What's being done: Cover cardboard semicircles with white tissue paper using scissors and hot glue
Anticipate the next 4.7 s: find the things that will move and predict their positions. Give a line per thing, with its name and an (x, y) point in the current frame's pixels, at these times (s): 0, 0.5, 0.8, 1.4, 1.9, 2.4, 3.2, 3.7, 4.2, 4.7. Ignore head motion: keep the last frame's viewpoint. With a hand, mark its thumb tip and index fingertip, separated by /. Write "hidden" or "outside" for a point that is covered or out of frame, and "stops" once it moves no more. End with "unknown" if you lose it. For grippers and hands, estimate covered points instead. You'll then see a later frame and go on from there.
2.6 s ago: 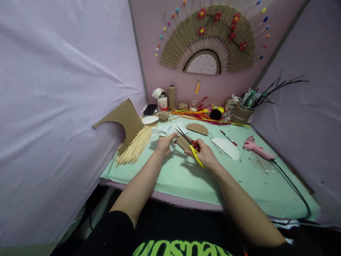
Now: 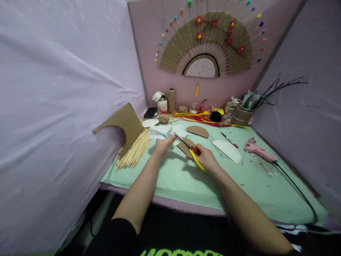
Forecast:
red and yellow scissors: (191, 150) (191, 151) (190, 151) (190, 150) (191, 151) (191, 151) (191, 151) (195, 149) (207, 141) (209, 141)
white tissue sheet: (161, 133) (161, 133) (161, 133) (161, 133) (160, 133) (160, 133) (162, 134) (162, 134) (185, 147) (180, 139)
left hand: (176, 135)/(170, 126) (176, 135)/(170, 127) (175, 134)/(169, 127) (176, 135)/(170, 127) (175, 134)/(170, 129) (175, 134)/(170, 128) (176, 134)/(171, 128) (176, 134)/(171, 130) (181, 137)/(185, 136) (170, 130)/(179, 130)
right hand: (186, 155)/(196, 155) (186, 154)/(195, 156) (186, 156)/(195, 154) (185, 155)/(196, 156) (185, 156)/(195, 155) (185, 156)/(197, 156) (184, 156)/(195, 156) (189, 149)/(197, 154) (194, 144)/(200, 145) (197, 144)/(204, 144)

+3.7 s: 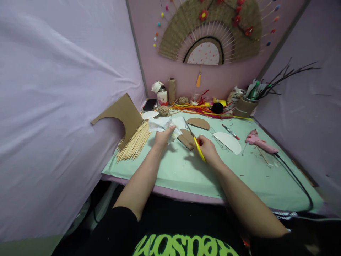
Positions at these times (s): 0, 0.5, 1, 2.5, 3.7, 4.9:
red and yellow scissors: (196, 140) (208, 133) (210, 132) (207, 137) stops
white tissue sheet: (161, 125) (185, 138) (180, 130) (170, 149) (162, 158) (162, 158)
cardboard semicircle: (186, 139) (186, 139) (186, 139) (186, 139) (185, 154) (182, 152)
clear plastic protractor: (222, 144) hidden hidden hidden hidden (222, 125)
left hand: (176, 125)/(171, 121) (181, 128)/(185, 128) (169, 121)/(180, 121) (165, 136)/(170, 134) (185, 153)/(183, 132) (178, 164)/(182, 142)
right hand: (189, 140)/(198, 145) (195, 135)/(200, 136) (197, 135)/(205, 135) (198, 137)/(200, 134) (191, 166)/(182, 148) (220, 124)/(219, 117)

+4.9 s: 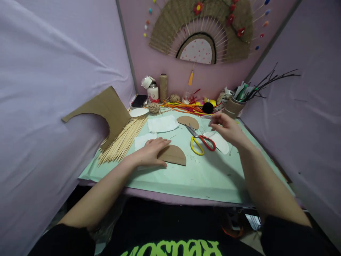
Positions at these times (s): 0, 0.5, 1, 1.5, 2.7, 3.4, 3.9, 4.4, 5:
cardboard semicircle: (172, 154) (155, 133) (171, 145) (181, 155) stops
cardboard semicircle: (188, 122) (188, 122) (188, 122) (192, 121) (179, 139) (180, 149) (174, 149) (178, 149) (178, 149)
clear plastic protractor: (213, 127) (199, 133) (198, 135) (214, 126) (202, 130) (197, 138) (175, 148) (178, 150) (178, 150)
left hand: (167, 166)/(173, 142) (147, 131)/(161, 125) (169, 149)/(167, 129) (185, 124)/(187, 112) (174, 131)/(169, 131) (173, 143)/(171, 143) (173, 150)/(173, 140) (173, 158)/(176, 144) (172, 158)/(176, 142)
right hand: (211, 125)/(210, 118) (201, 132)/(201, 127) (202, 135)/(199, 129) (216, 127)/(216, 121) (206, 131)/(203, 127) (197, 136)/(194, 131) (180, 143)/(176, 142) (184, 154)/(180, 147) (184, 154)/(181, 149)

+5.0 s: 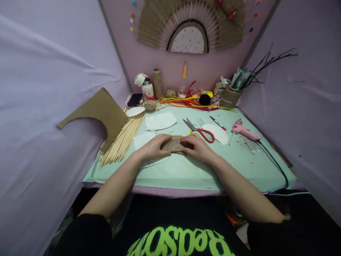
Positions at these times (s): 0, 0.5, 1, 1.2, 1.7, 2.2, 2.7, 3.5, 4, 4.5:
cardboard semicircle: (176, 144) (179, 145) (180, 146) (180, 146) (179, 145) (177, 145) (176, 147) (179, 152) stops
white paper semicircle: (216, 134) (216, 134) (218, 131) (213, 113) (206, 111) (213, 115) stops
clear plastic ruler: (201, 122) (201, 122) (201, 122) (201, 122) (201, 122) (186, 138) (187, 139) (185, 150) (180, 156) (181, 167)
left hand: (171, 153)/(174, 138) (171, 154)/(175, 136) (172, 155)/(177, 138) (173, 155)/(177, 138) (170, 157)/(170, 134) (172, 155)/(172, 134) (166, 161)/(164, 136) (170, 164)/(170, 145) (172, 161)/(169, 149) (169, 164)/(169, 159)
right hand: (182, 149)/(179, 143) (193, 137)/(191, 127) (212, 126)/(213, 119) (207, 116)/(214, 108) (205, 114)/(205, 113) (184, 150)/(185, 141) (184, 151)/(183, 138) (188, 161)/(183, 144) (191, 163)/(187, 140) (199, 170)/(194, 162)

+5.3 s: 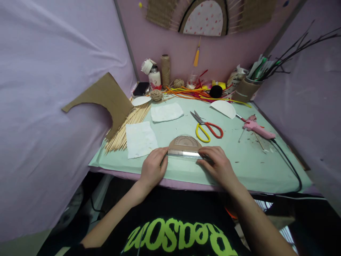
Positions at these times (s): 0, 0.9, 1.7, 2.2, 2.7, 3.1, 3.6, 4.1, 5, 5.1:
clear plastic ruler: (183, 154) (184, 154) (184, 156) (184, 156) (186, 154) (190, 155) (195, 157) stops
red-capped pen: (240, 118) (240, 118) (240, 118) (240, 118) (240, 118) (240, 118) (240, 118) (240, 118) (248, 106) (249, 103)
left hand: (166, 157)/(170, 149) (188, 166)/(193, 160) (188, 167)/(193, 161) (188, 166)/(193, 161) (187, 162)/(192, 157) (187, 159)/(191, 156) stops
right hand: (199, 158)/(197, 154) (199, 159)/(196, 155) (199, 160)/(196, 156) (199, 160)/(197, 157) (198, 159)/(197, 157) (200, 159)/(198, 155) (211, 160)/(208, 157) (211, 160)/(208, 159) (235, 115)/(236, 112) (233, 113)/(235, 110)

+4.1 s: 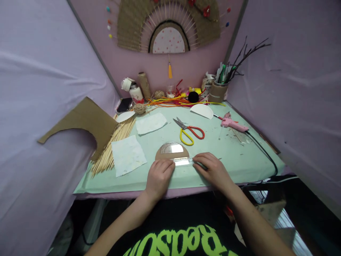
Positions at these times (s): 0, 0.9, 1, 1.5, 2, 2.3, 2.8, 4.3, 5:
red-capped pen: (217, 117) (219, 106) (220, 104) (221, 97) (208, 125) (199, 136) (202, 153) (197, 157) (198, 158)
right hand: (195, 163)/(192, 162) (212, 116)/(214, 113) (211, 115)/(213, 112) (219, 108)/(216, 99) (201, 128)/(203, 123) (193, 138)/(195, 136) (193, 159)/(197, 151) (191, 164)/(193, 157) (191, 164)/(192, 157)

